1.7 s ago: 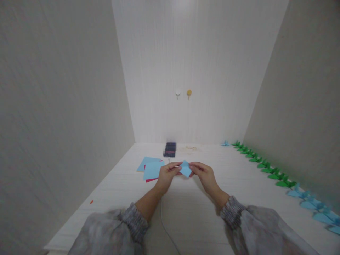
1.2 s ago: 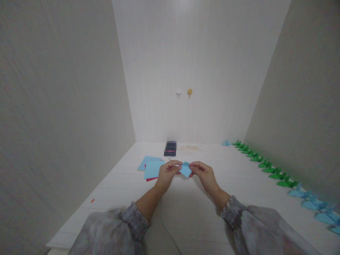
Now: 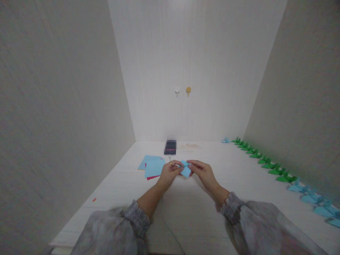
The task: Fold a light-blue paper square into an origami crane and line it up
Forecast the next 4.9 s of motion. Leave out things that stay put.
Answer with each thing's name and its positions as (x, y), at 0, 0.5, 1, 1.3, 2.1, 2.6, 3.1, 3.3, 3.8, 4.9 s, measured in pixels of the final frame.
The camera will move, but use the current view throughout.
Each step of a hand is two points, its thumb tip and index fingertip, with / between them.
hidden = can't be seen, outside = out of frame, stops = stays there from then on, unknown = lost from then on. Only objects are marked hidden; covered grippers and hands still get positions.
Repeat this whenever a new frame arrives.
folded light-blue origami paper: (185, 169) (184, 170) (183, 171) (183, 172) (184, 175) (183, 174) (183, 174) (184, 174) (184, 175) (183, 177)
right hand: (190, 166)/(187, 162) (189, 170)/(186, 166) (191, 169)/(190, 168) (191, 169)/(190, 169) (191, 172)/(189, 172) (191, 170)/(191, 170) (190, 169)/(188, 169) (190, 165)/(189, 170) (189, 169)/(189, 174) (189, 173)/(188, 180)

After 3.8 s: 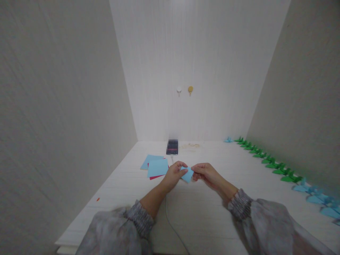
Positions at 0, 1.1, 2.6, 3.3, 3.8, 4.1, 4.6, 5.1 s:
left hand: (188, 170)/(187, 167) (189, 173)/(187, 169) (190, 174)/(186, 169) (189, 174)/(185, 163) stops
right hand: (193, 168)/(192, 173) (193, 172)/(192, 179) (192, 176)/(193, 180) (192, 175)/(194, 179) (191, 175)/(193, 179) (192, 175)/(193, 178) (189, 177)/(191, 180) (191, 174)/(194, 177)

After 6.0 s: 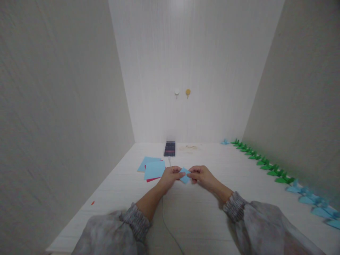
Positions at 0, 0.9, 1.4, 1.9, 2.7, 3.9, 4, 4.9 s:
folded light-blue origami paper: (185, 176) (183, 171) (183, 171) (184, 171) (185, 173) (188, 180) (189, 182) (183, 170)
left hand: (185, 174)/(185, 173) (184, 174)/(180, 164) (185, 174)/(181, 164) (184, 172)/(182, 168) (184, 171)/(184, 173) (188, 181)/(187, 181) (189, 183)/(188, 181) (185, 171)/(184, 167)
right hand: (188, 175)/(188, 176) (189, 175)/(185, 175) (189, 176)/(187, 176) (189, 172)/(188, 173) (192, 166)/(193, 177) (190, 170)/(194, 176) (189, 171)/(192, 176) (191, 168)/(189, 166)

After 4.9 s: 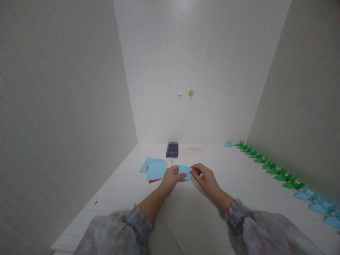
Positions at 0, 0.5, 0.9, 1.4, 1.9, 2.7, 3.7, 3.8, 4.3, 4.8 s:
left hand: (187, 175)/(186, 170) (187, 174)/(185, 171) (188, 175)/(187, 171) (188, 175)/(187, 172) (185, 168)/(186, 172) (183, 167)/(184, 171) (183, 168)/(184, 169) (184, 169)/(184, 168) (184, 170)/(180, 165) (186, 172)/(181, 166)
right hand: (193, 172)/(191, 170) (192, 172)/(193, 169) (192, 172)/(193, 170) (192, 172)/(193, 170) (192, 173)/(192, 168) (192, 173)/(187, 171) (191, 177)/(185, 175) (191, 177)/(185, 176) (192, 171)/(189, 172) (188, 174)/(190, 173)

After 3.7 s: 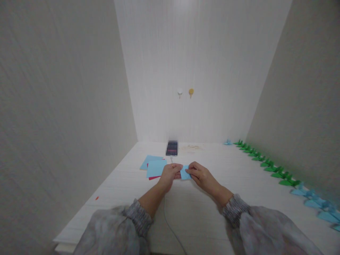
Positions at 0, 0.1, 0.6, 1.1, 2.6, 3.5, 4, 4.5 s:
left hand: (183, 165)/(184, 167) (183, 166)/(183, 166) (184, 168)/(180, 163) (186, 170)/(181, 164) (186, 171)/(180, 164) (182, 166)/(180, 163) (185, 169)/(180, 163) (187, 172)/(181, 164)
right hand: (191, 174)/(184, 172) (190, 174)/(184, 173) (191, 168)/(189, 169) (188, 171)/(190, 171) (189, 170)/(190, 170) (189, 170)/(190, 170) (189, 170)/(189, 169) (190, 169)/(190, 163)

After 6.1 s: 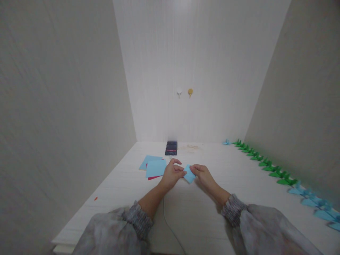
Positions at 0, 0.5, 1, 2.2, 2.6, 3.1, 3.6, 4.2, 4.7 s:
folded light-blue origami paper: (189, 174) (188, 174) (187, 176) (184, 170) stops
right hand: (190, 166)/(192, 174) (187, 174)/(189, 177) (188, 174)/(188, 178) (187, 170)/(189, 170) (187, 170)/(190, 167) (185, 173)/(188, 173) stops

